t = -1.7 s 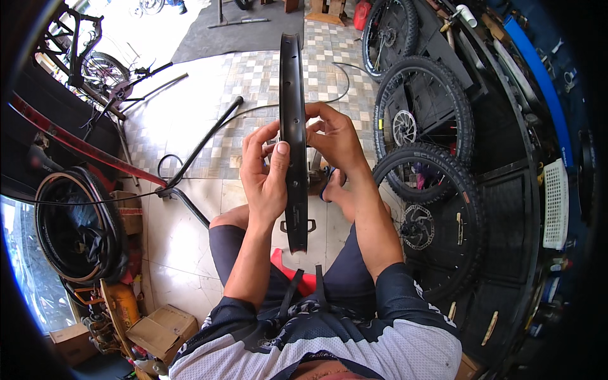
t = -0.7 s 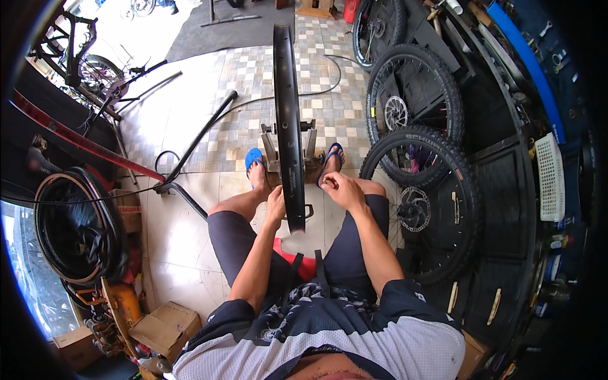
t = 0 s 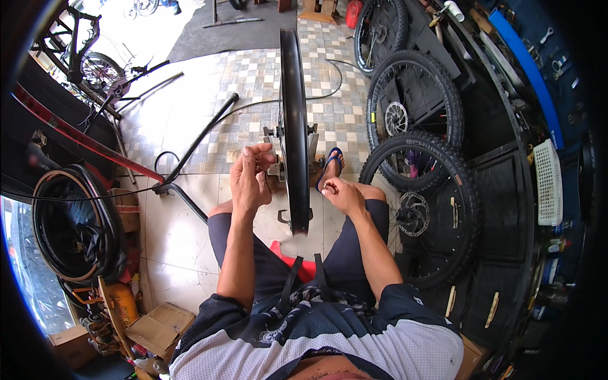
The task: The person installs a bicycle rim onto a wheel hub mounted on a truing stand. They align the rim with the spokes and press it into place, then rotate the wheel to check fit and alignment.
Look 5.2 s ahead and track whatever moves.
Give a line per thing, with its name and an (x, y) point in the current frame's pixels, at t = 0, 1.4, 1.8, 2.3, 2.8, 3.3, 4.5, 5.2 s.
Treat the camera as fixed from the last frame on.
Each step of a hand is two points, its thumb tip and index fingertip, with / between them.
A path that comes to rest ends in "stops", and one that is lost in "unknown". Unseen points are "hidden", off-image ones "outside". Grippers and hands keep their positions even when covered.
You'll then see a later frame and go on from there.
black tireless spoked bicycle wheel: (294, 131) (294, 131) (296, 131) (302, 134) (304, 136) (338, 144) (349, 154) (347, 152)
left hand: (246, 147)/(269, 147) (252, 156)/(273, 155) (254, 157)/(274, 158) (271, 178)/(279, 182) (274, 213)/(277, 214) (256, 187)/(262, 188) (289, 227)/(295, 231) (291, 231)/(297, 231)
right hand: (325, 191)/(329, 184) (325, 192)/(329, 185) (328, 188)/(333, 180) (327, 189)/(334, 189) (324, 192)/(334, 195) stops

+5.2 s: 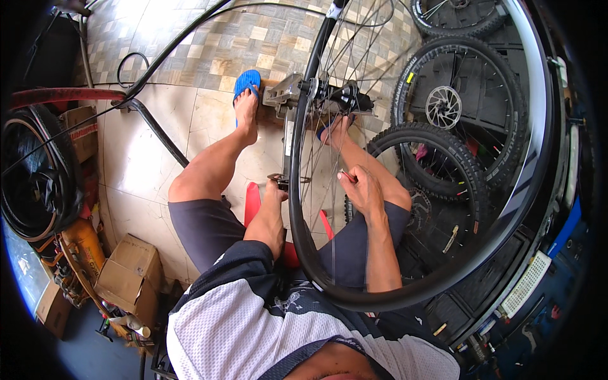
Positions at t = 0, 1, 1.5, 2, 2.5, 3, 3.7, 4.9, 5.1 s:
black tireless spoked bicycle wheel: (366, 103) (362, 100) (360, 98) (328, 88) (324, 85) (346, 110) (355, 126) (349, 117) (351, 122)
small red spoke wrench: (350, 177) (350, 177) (349, 178) (348, 171) (348, 165) (346, 165) (347, 166) (342, 159) (343, 159)
left hand: (273, 172)/(280, 173) (273, 173)/(278, 176) (270, 173)/(276, 177) (261, 143)/(252, 142) (289, 126)/(298, 133) (310, 154)/(303, 153) (315, 108)/(308, 111) (320, 150)/(315, 151) (322, 133)/(319, 137)
right hand: (341, 176)/(352, 179) (340, 175)/(352, 181) (341, 176)/(350, 181) (336, 170)/(346, 173) (338, 166)/(347, 168) (337, 168)/(345, 167) (339, 168)/(347, 170) (334, 158)/(335, 160) (334, 159)/(334, 160)

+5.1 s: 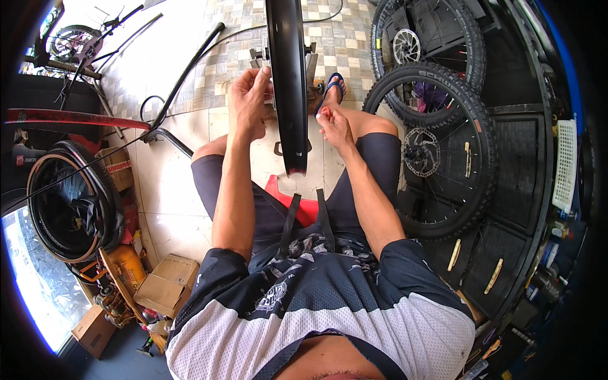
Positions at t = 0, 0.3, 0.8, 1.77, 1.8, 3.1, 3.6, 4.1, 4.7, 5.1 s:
black tireless spoked bicycle wheel: (287, 59) (284, 59) (283, 60) (272, 59) (272, 58) (269, 57) (266, 57) (266, 57) (279, 59) (281, 60)
small red spoke wrench: (326, 113) (327, 113) (327, 113) (320, 117) (321, 117) (309, 120) stops
left hand: (268, 71)/(273, 78) (266, 93)/(267, 100) (277, 114)/(275, 111) (280, 121)/(276, 107) (282, 121)/(278, 107) (287, 127)/(284, 122) (268, 121)/(273, 123) (283, 115)/(284, 108) (286, 127)/(285, 126) (285, 118)/(280, 106)
right hand: (317, 114)/(320, 117) (319, 113)/(321, 118) (319, 112)/(321, 119) (318, 118)/(314, 121) (318, 117)/(313, 121) (307, 124)/(310, 125) stops

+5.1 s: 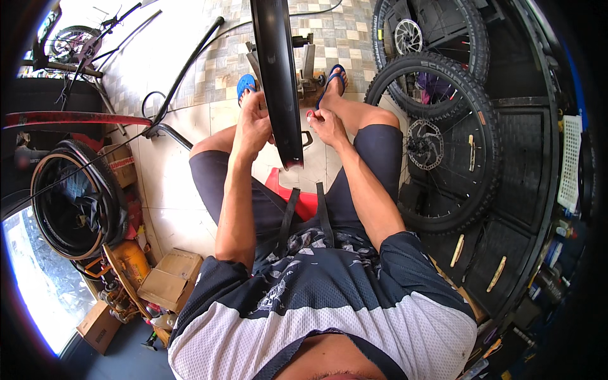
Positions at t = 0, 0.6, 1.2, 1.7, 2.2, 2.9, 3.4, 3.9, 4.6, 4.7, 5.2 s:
black tireless spoked bicycle wheel: (276, 52) (279, 52) (265, 46) (258, 45) (256, 45) (257, 44) (259, 44) (263, 49) stops
small red spoke wrench: (312, 115) (312, 114) (304, 111) (297, 115) (299, 115) (295, 125) (295, 131) stops
left hand: (282, 111)/(277, 99) (271, 43)/(261, 31) (268, 95)/(272, 92) (278, 111)/(283, 110) (274, 114)/(278, 109) (273, 114)/(278, 109) (290, 126)/(289, 128) (292, 125)/(296, 127) (299, 128)/(291, 130) (300, 128)/(287, 131) (297, 122)/(289, 132)
right hand: (309, 117)/(313, 118) (309, 119)/(312, 119) (302, 116)/(305, 117) (295, 121)/(299, 122) (296, 119)/(301, 121) (294, 132)/(298, 131) (293, 140)/(299, 140) (291, 140)/(295, 139) (304, 131)/(304, 128) (300, 136)/(301, 131) (294, 139)/(299, 132)

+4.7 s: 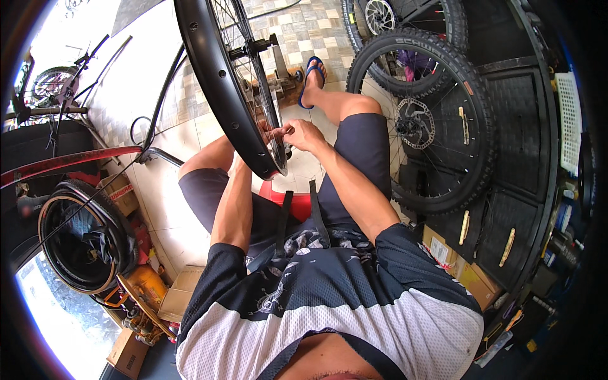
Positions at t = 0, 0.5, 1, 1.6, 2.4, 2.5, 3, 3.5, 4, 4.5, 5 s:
left hand: (283, 129)/(272, 134) (279, 124)/(273, 135) (257, 117)/(262, 131) (273, 133)/(269, 134) (276, 139)/(275, 136) (277, 140)/(274, 139) (277, 131)/(274, 141) (275, 136)/(269, 141) (259, 127)/(262, 136) (258, 121)/(265, 119) (259, 122)/(265, 118)
right hand: (285, 138)/(285, 132) (279, 141)/(283, 133) (276, 142)/(274, 140) (278, 125)/(279, 123) (283, 145)/(278, 125) (282, 147)/(278, 126) (274, 144)/(278, 124) (278, 140)/(272, 128) (278, 136)/(276, 133) (278, 132)/(271, 130) (274, 138)/(268, 133)

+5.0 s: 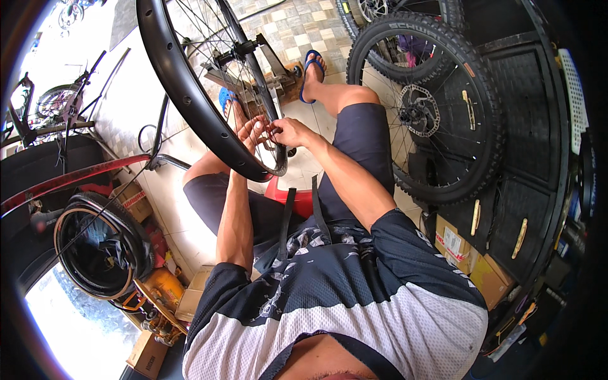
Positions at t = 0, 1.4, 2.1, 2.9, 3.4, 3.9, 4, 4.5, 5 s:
right hand: (275, 136)/(270, 132) (278, 124)/(273, 123) (275, 139)/(266, 141) (272, 129)/(268, 129) (280, 118)/(282, 113) (278, 130)/(271, 128) (276, 131)/(269, 129) (268, 140)/(263, 140) (260, 149)/(270, 140)

